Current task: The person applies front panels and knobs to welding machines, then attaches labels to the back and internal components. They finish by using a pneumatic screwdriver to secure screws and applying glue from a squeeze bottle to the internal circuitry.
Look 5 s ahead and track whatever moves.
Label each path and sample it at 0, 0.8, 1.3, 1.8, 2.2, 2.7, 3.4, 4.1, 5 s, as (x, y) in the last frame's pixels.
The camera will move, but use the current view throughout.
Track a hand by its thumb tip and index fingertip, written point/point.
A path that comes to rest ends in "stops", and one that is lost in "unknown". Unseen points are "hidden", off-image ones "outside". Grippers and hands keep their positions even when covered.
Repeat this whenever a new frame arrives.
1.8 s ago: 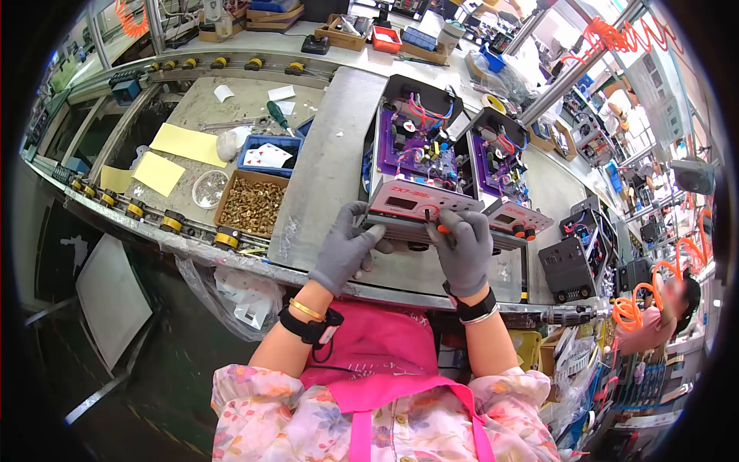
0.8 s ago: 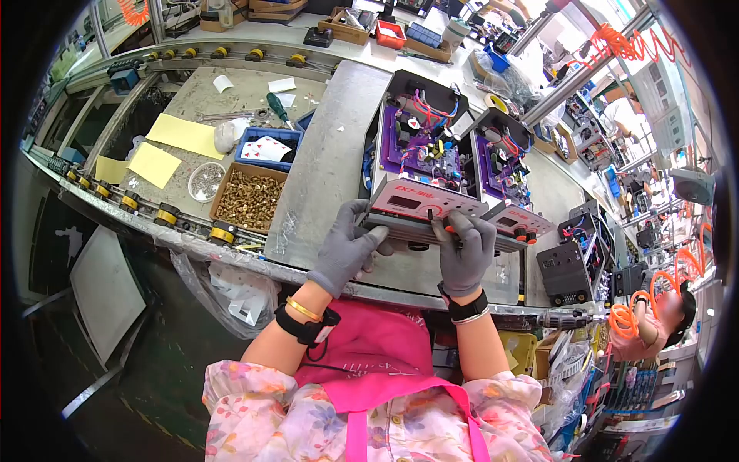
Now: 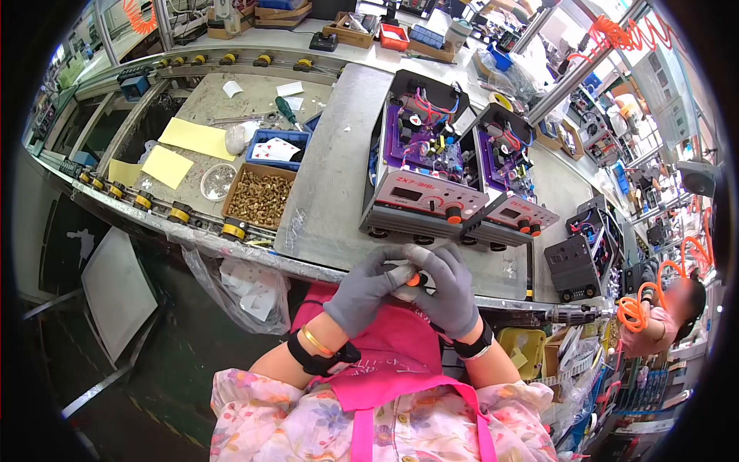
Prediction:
open welding machine with pink front panel: (420, 155) (424, 154) (423, 151) (421, 150) (424, 154) (424, 158) (400, 154) (270, 127) (270, 127)
open welding machine with pink front panel: (505, 173) (505, 173) (505, 173) (505, 173) (505, 173) (505, 173) (494, 175) (370, 139) (370, 139)
orange and black knob: (416, 278) (433, 217) (432, 216) (430, 213) (240, 164) stops
grey conveyor pallet: (341, 173) (341, 173) (341, 173) (341, 173) (341, 173) (341, 173) (341, 173) (410, 207) (398, 204)
left hand: (403, 263)/(411, 253) (389, 230)/(367, 196) (384, 229)/(368, 201) (385, 228)/(368, 201) (382, 229)/(367, 203) (389, 229)/(366, 201) (381, 229)/(367, 197) (293, 236)/(267, 213) (310, 238)/(295, 226)
right hand: (399, 289)/(411, 248) (426, 215)/(436, 202) (423, 213)/(433, 204) (421, 213)/(432, 205) (443, 227)/(476, 200) (457, 223)/(493, 187) (499, 241)/(529, 229) (499, 181)/(495, 164) (497, 143)/(498, 148)

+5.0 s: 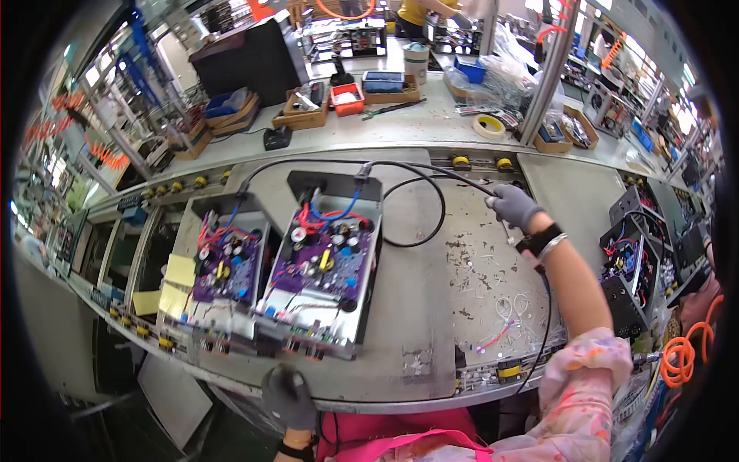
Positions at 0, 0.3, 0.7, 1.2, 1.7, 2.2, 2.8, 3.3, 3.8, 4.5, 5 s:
grey conveyor pallet: (375, 329) (342, 372) (314, 375) (292, 398) (292, 398) (244, 399) (75, 338) stops
grey conveyor pallet: (572, 208) (572, 208) (572, 208) (572, 208) (572, 208) (572, 208) (572, 208) (580, 219) (581, 212) (436, 288) (379, 424)
dark grey welding machine chassis: (629, 277) (629, 277) (629, 277) (629, 277) (629, 277) (629, 277) (629, 277) (629, 277) (629, 277) (629, 277) (363, 290)
left hand: (297, 378)/(281, 369) (298, 378)/(282, 370) (300, 381)/(283, 370) (245, 385)/(231, 365) (161, 301)/(156, 309) (311, 395)/(298, 393) (305, 390)/(294, 380) (309, 382)/(295, 369) (313, 378)/(300, 367) (304, 380)/(285, 364) (329, 423)/(300, 398)
right hand: (487, 201)/(490, 205) (482, 143)/(483, 144) (385, 137)/(381, 151) (429, 315)/(428, 295) (445, 344)/(446, 324) (434, 338)/(434, 338) (275, 365)/(263, 347) (572, 294)/(576, 282) (568, 281)/(572, 261) (335, 349)/(344, 341) (472, 342)/(477, 320)

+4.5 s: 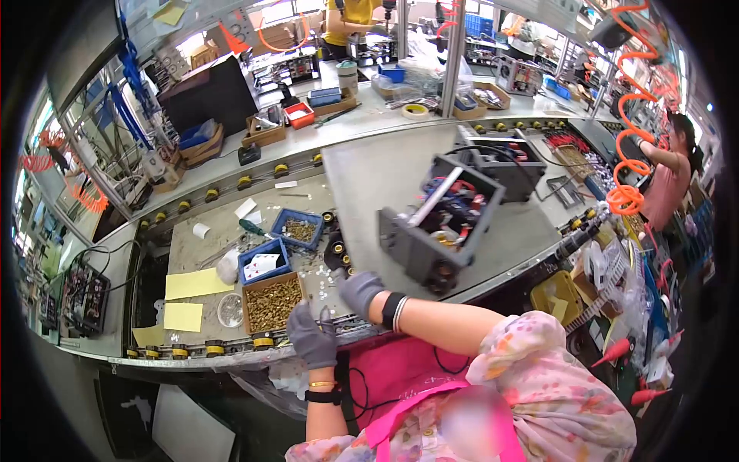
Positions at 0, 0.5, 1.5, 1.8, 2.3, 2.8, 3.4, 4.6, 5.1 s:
grey conveyor pallet: (404, 202) (297, 259) stops
dark grey welding machine chassis: (441, 225) (357, 243) (327, 211) (330, 200) (357, 180) (350, 182) stops
dark grey welding machine chassis: (499, 162) (499, 162) (455, 193) (443, 239) (380, 259) stops
white sheet of red triangle stickers: (261, 266) (261, 266) (261, 266) (261, 266) (261, 266) (257, 257) (249, 249) (415, 299) (411, 309)
left hand: (326, 311)/(307, 301) (364, 289)/(337, 268) (318, 222)/(304, 219) (319, 210)/(309, 203) (341, 193)/(333, 188) (267, 260)/(248, 258) (249, 256)/(231, 237) (416, 316)/(397, 291) (419, 320)/(403, 298)
right hand: (343, 286)/(348, 280) (438, 206)/(433, 186) (456, 201)/(475, 204) (446, 265)/(469, 258) (381, 285)/(396, 281) (523, 187)/(524, 194) (424, 227)/(412, 198) (439, 300)/(426, 282) (432, 309)/(424, 298)

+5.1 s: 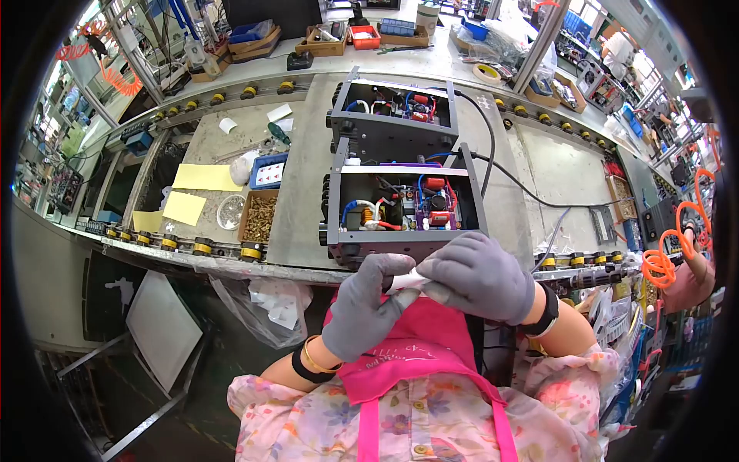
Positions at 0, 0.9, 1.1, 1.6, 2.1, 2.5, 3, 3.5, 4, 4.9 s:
white sheet of red triangle stickers: (409, 281) (408, 282) (406, 285) (393, 265) (408, 276) (314, 240) (252, 199) (257, 206) hidden hidden
round red triangle sticker: hidden (434, 276) (432, 278) (418, 268) (402, 257) (430, 105) (419, 110) stops
long strip of small labels: hidden hidden hidden hidden hidden hidden hidden (602, 343) (582, 344) (605, 355)
left hand: (412, 293)/(405, 263) (405, 296)/(400, 262) (401, 303)/(399, 272) (397, 280)/(382, 243) (401, 287)/(390, 248) (299, 261)/(290, 239) (246, 215)/(241, 198) (245, 204)/(240, 190) (256, 185)/(254, 173) (548, 373)/(569, 361)
right hand: (431, 289)/(427, 273) (441, 241)/(437, 232) (445, 202)/(445, 198) (410, 275)/(396, 250) (412, 270)/(403, 255) (434, 104)/(433, 102) (440, 109)/(433, 106) (496, 348)/(491, 340) (536, 362)/(544, 365) (566, 378)/(569, 373)

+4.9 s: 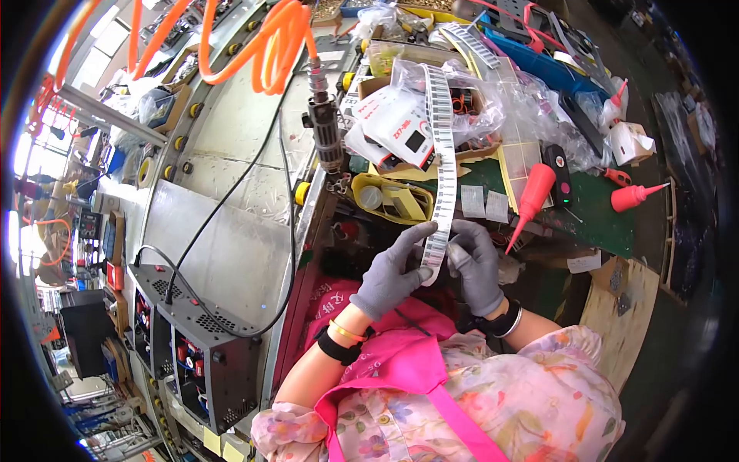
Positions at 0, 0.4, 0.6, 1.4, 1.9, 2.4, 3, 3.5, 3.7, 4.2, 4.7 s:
long strip of small labels: (443, 173) (443, 163) (442, 167) (441, 169) (449, 173) (452, 135) stops
small white label: hidden (437, 249) (437, 250) hidden hidden (205, 261) (189, 302) (187, 310) stops
small white label: hidden hidden hidden (434, 254) (315, 252) (209, 247) (193, 276) (184, 292) (184, 291) (184, 291) (186, 260)
left hand: (426, 273)/(430, 227) (427, 266)/(430, 236) (433, 262)/(434, 240) (430, 264)/(431, 247) (416, 277)/(399, 236) (200, 366)/(205, 374) (205, 382)/(214, 401) stops
right hand: (451, 246)/(453, 227) (439, 260)/(444, 235) (440, 257)/(444, 238) (443, 261)/(447, 238) (427, 270)/(425, 257) (218, 260)/(214, 253) (190, 302)/(193, 303) (187, 306)/(189, 308) (186, 308)/(191, 308) (185, 308)/(192, 308) (184, 270)/(185, 256)

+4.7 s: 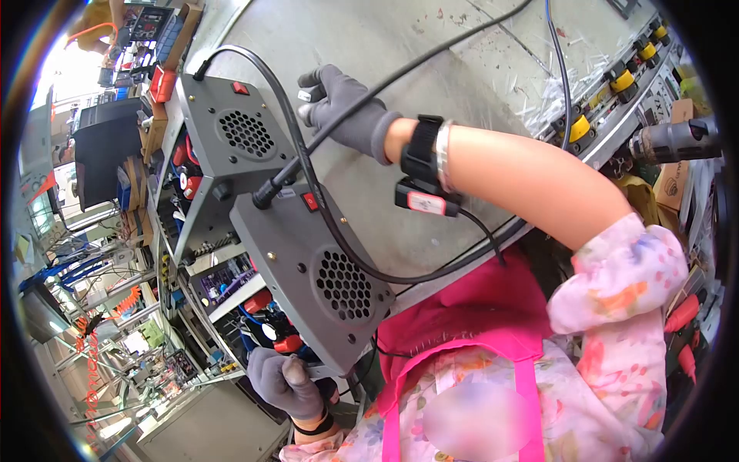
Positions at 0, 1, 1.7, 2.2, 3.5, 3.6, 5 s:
dark grey welding machine chassis: (298, 283) (298, 288) (296, 289) (297, 288) (283, 344) (283, 344) (294, 289)
small white label: (305, 95) (215, 82) (215, 84) (215, 84) hidden hidden hidden
translucent printed label: (667, 305) (667, 305) (667, 305) (667, 305) (667, 305) (667, 304) (391, 183)
right hand: (297, 111)/(305, 85) (215, 75)/(219, 68) (219, 78)/(219, 70) (225, 78)/(226, 62) (660, 317)/(641, 297) (664, 316)/(647, 295) (410, 183)/(401, 189)

